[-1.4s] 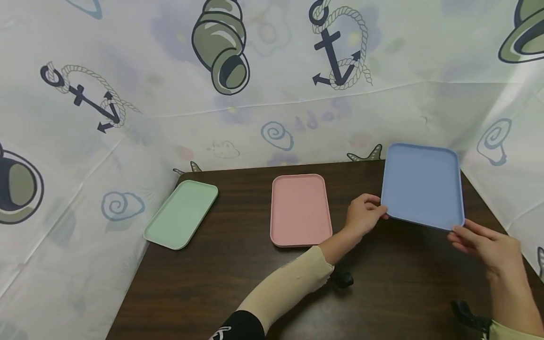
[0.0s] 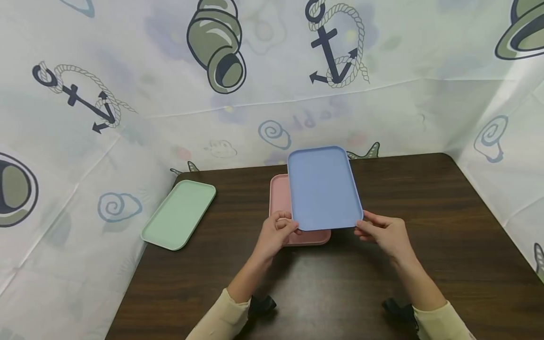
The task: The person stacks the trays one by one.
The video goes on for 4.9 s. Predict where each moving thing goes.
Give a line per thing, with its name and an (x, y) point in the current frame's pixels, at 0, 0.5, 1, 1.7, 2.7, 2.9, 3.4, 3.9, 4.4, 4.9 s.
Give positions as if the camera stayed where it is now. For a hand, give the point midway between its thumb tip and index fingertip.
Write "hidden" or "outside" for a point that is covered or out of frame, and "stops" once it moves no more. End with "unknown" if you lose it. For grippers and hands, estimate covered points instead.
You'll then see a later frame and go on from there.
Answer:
blue tray: (324, 188) (306, 196) (299, 200) (295, 205) stops
left hand: (288, 221) (273, 229) (263, 231) (260, 234) (262, 234) (262, 234) (260, 236) (253, 241) (208, 241) (148, 242)
right hand: (351, 217) (332, 223) (322, 227) (317, 231) (318, 234) (318, 234) (318, 235) (318, 230) (272, 252) (237, 262)

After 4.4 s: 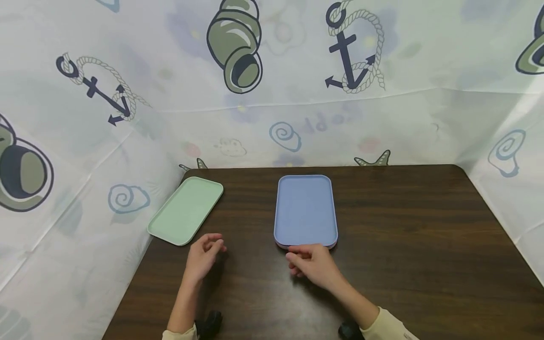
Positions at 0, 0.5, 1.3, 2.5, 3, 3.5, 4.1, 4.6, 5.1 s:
light green tray: (186, 211) (186, 211) (187, 212) (198, 217) (208, 219) (212, 220) (212, 222) (210, 220) (210, 210)
left hand: (216, 238) (157, 236) (141, 236) (162, 246) (178, 250) (184, 252) (185, 253) (183, 252) (185, 242)
right hand: (280, 253) (244, 261) (225, 252) (226, 244) (228, 235) (231, 230) (232, 232) (233, 229) (236, 221)

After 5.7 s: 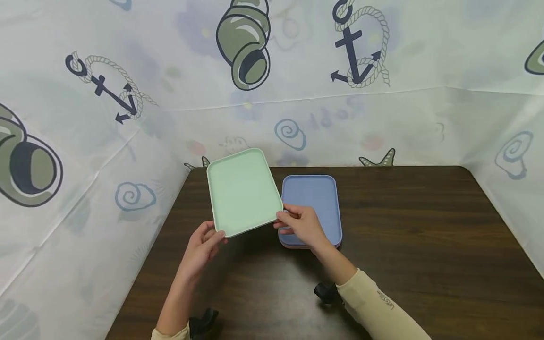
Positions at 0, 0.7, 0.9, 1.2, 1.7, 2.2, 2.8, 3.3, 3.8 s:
light green tray: (244, 193) (288, 189) (301, 188) (308, 192) (310, 198) (310, 202) (310, 207) stops
left hand: (216, 228) (256, 221) (267, 220) (274, 220) (277, 223) (277, 225) (276, 226) (275, 230) (275, 231)
right hand: (270, 209) (313, 216) (324, 217) (331, 221) (331, 228) (331, 231) (329, 235) stops

